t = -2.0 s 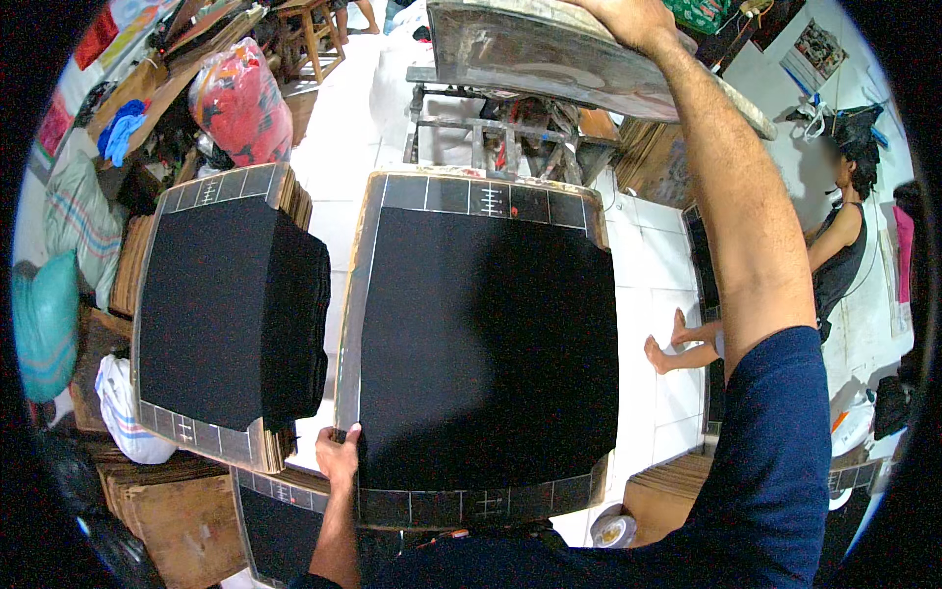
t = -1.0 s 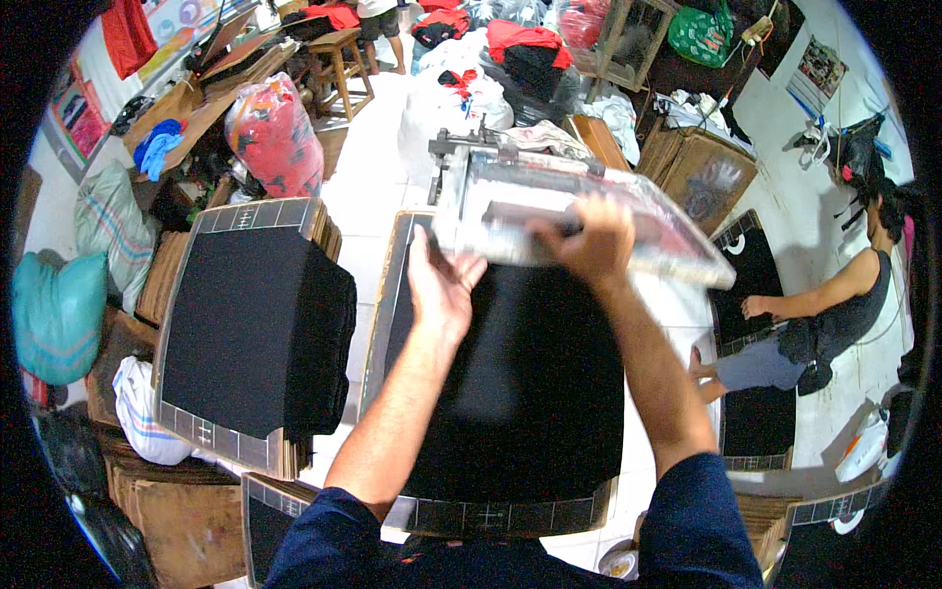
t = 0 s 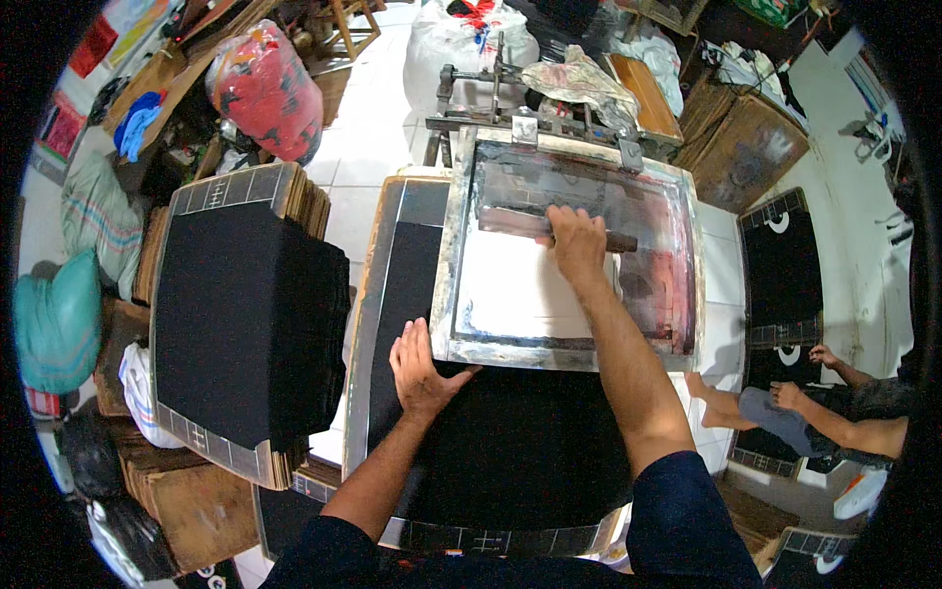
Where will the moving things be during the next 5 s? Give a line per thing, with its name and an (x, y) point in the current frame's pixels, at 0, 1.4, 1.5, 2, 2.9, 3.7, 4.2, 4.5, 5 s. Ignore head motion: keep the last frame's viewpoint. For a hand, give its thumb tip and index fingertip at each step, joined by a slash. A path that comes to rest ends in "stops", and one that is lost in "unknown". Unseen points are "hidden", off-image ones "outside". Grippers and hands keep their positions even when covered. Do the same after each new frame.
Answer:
hinged screen-printing frame: (571, 250) (576, 258) (574, 256) (568, 254) (575, 257) (662, 158) (628, 117) (613, 116) (616, 106)
wooden squeegee: (558, 230) (551, 322) (553, 314) (548, 311) (550, 347) (657, 76) (650, 37) (638, 32) (642, 25)
board with black fabric: (224, 317) (224, 317) (224, 317) (224, 317) (224, 317) (224, 317) (231, 321) (223, 329) (336, 358)
left hand: (475, 369)/(419, 320) (479, 363)/(431, 314) (478, 364)/(430, 319) (478, 366)/(431, 322) (480, 363)/(435, 315) (261, 397)/(255, 383) (286, 467)/(269, 446) (292, 464)/(296, 438) (273, 472)/(267, 478)
right hand: (542, 241)/(555, 221) (553, 325)/(548, 310) (552, 318)/(550, 301) (555, 318)/(552, 295) (543, 368)/(548, 336) (609, 83)/(682, 57) (625, 51)/(684, 35) (630, 49)/(688, 36) (635, 46)/(691, 42)

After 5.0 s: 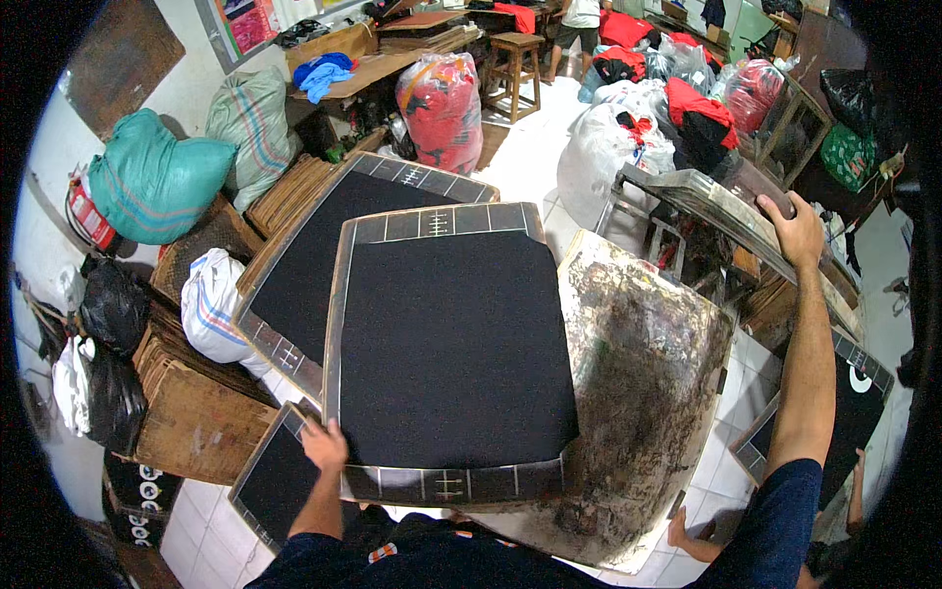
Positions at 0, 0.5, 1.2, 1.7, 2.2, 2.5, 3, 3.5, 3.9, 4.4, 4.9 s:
hinged screen-printing frame: (743, 228) (753, 233) (762, 241) (767, 234) (764, 221) (757, 216) (761, 260) (685, 327) stops
wooden squeegee: (765, 188) (770, 193) (785, 203) (787, 191) (779, 202) (774, 208) (765, 219) (661, 363) (675, 303) (665, 342) (670, 330)
board with black fabric: (449, 353) (498, 360) (590, 423) (587, 426) (589, 416) stops
left hand: (342, 421)/(327, 425) (330, 424)/(343, 442) (431, 438)/(429, 455) (452, 462)/(432, 458) (459, 454)/(431, 442) (459, 452)/(426, 436) (561, 354)/(542, 332) (571, 347)/(569, 362) (592, 388)/(570, 336) stops
right hand: (761, 199)/(784, 202) (761, 194)/(788, 188) (761, 195)/(786, 208) (764, 181)/(788, 196) (768, 163)/(789, 174) (769, 156)/(793, 165) (744, 217)/(772, 210) (641, 365)/(660, 357) (661, 308)/(673, 297) (657, 346)/(664, 332) (663, 337)/(669, 325)

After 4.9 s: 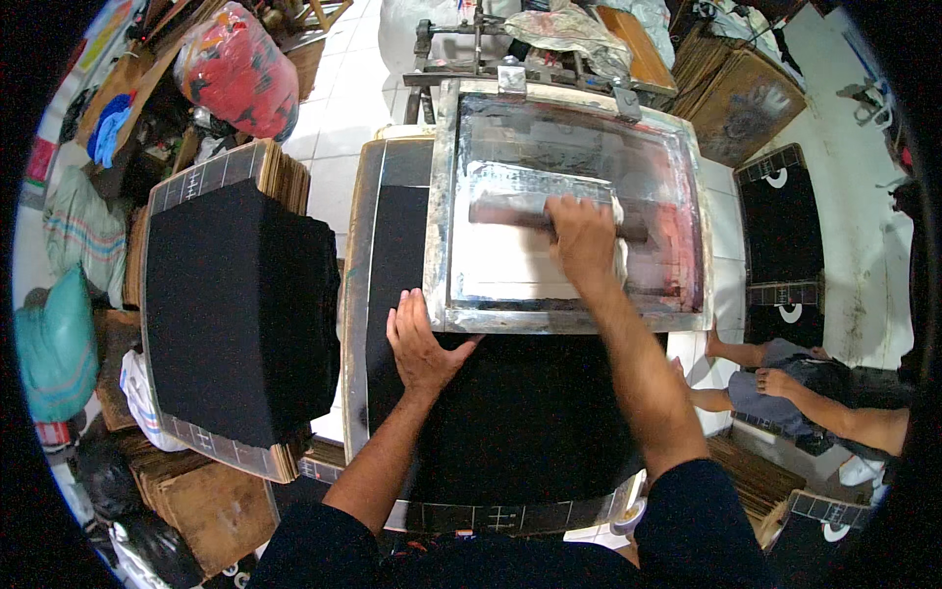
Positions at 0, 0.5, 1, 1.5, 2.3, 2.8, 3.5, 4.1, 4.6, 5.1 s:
hinged screen-printing frame: (570, 211) (576, 214) (574, 213) (572, 212) (590, 222) (680, 83) (642, 33) (665, 62) (647, 47) (637, 42)
wooden squeegee: (558, 219) (555, 276) (562, 260) (559, 180) (567, 307) outside outside outside outside outside
board with black fabric: (210, 306) (210, 306) (210, 306) (210, 306) (210, 306) (210, 306) (211, 316) (203, 329) (296, 370) (345, 339)
left hand: (476, 337)/(417, 291) (479, 330)/(417, 279) (478, 332)/(422, 287) (476, 334)/(423, 291) (477, 327)/(410, 278) (339, 256)/(276, 211) (288, 443)/(271, 427) (288, 436)/(273, 404) (388, 452)/(366, 427) (274, 489)/(294, 493)
right hand: (552, 231)/(553, 213) (557, 284)/(551, 269) (553, 275)/(554, 250) (546, 196)/(552, 165) (536, 320)/(565, 287) (610, 1)/outside outside outside outside outside

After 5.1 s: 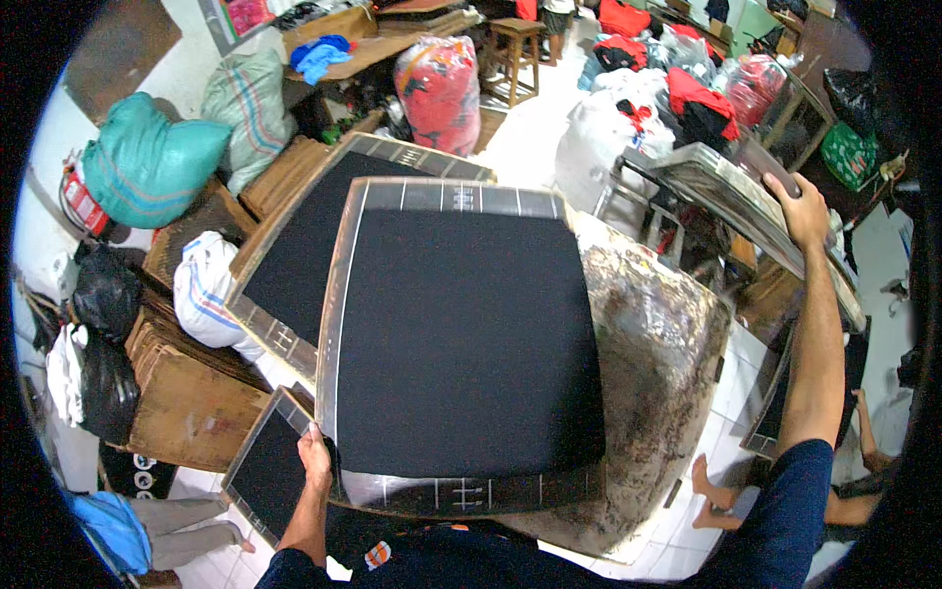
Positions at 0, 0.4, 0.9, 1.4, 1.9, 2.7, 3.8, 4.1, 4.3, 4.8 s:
hinged screen-printing frame: (751, 218) (762, 218) (761, 217) (768, 217) (768, 213) (718, 299) (678, 312) (677, 309) (676, 313) (681, 318)
wooden squeegee: (771, 171) (777, 180) (774, 180) (774, 171) (782, 166) (695, 318) (664, 324) (669, 307) (673, 287) (655, 349)
board with black fabric: (464, 342) (606, 380) (592, 407) (587, 402) (589, 396) (595, 392) stops
left hand: (312, 423)/(325, 439) (433, 422)/(440, 439) (435, 433)/(434, 444) (452, 452)/(426, 438) (459, 446)/(425, 422) (594, 270)/(615, 277) (589, 375)/(568, 323) stops
right hand: (767, 178)/(787, 182) (764, 179)/(783, 183) (762, 183)/(783, 184) (763, 176)/(785, 172) (768, 165)/(791, 170) (675, 314)/(703, 316) (655, 332)/(664, 316) (661, 310)/(669, 297) (665, 294)/(673, 282) (651, 353)/(655, 341)

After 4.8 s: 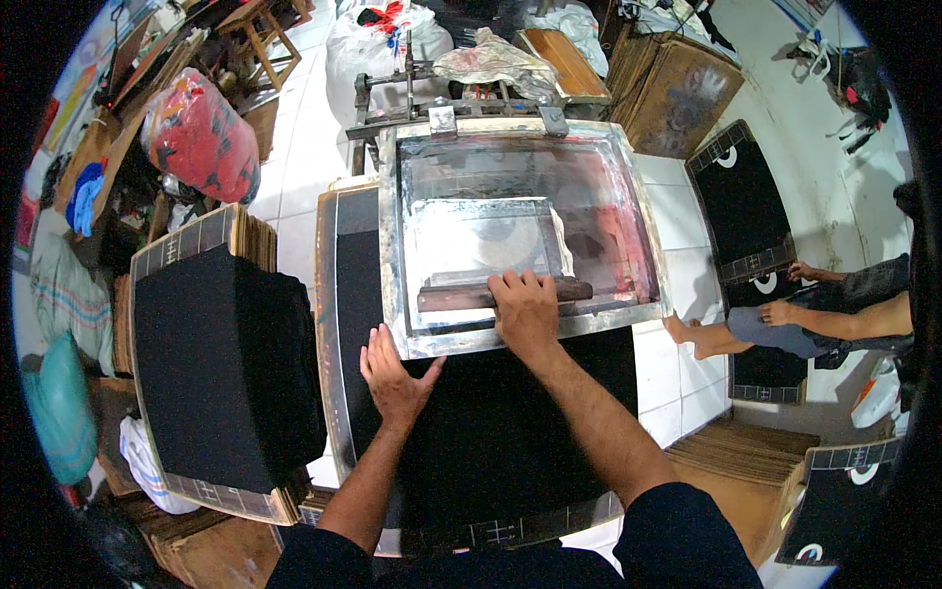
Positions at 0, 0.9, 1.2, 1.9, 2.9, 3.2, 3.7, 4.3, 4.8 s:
wooden squeegee: (505, 293) (506, 329) (506, 329) (506, 329) (496, 211) (505, 302) (508, 308) (508, 279) (509, 257)
right hand: (502, 301)/(497, 286) (496, 247)/(509, 208) (505, 248)/(517, 219) (502, 255)/(518, 224) (488, 220)/(489, 203) (513, 299)/(507, 290) (518, 317)/(506, 300) (509, 290)/(505, 269) (506, 268)/(501, 238)

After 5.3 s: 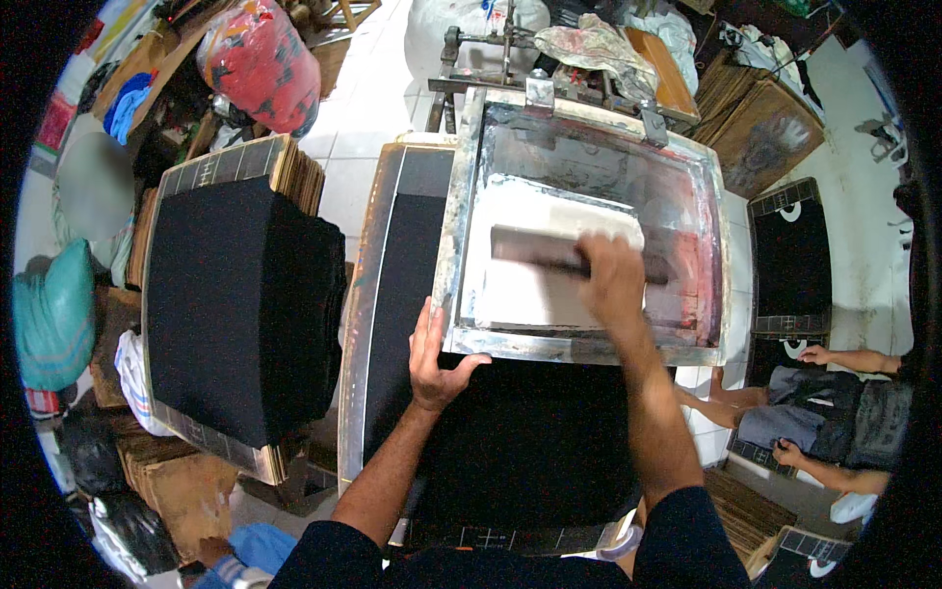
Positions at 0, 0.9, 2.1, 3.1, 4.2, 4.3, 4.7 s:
hinged screen-printing frame: (583, 233) (624, 66) (730, 58) (730, 66) (730, 56) (729, 48) (731, 30)
wooden squeegee: (578, 256) (704, 23) outside outside outside outside outside
board with black fabric: (213, 302) (213, 302) (233, 309) (388, 324) (511, 367) (514, 372) (515, 361)
left hand: (490, 357)/(435, 307) (444, 265)/(359, 149) (337, 437)/(345, 402) (257, 483)/(278, 488) (365, 496)/(339, 485) (366, 497)/(339, 488) (368, 485)/(337, 477)
right hand: (583, 271)/(582, 248) (721, 43)/(763, 29) outside outside outside outside outside

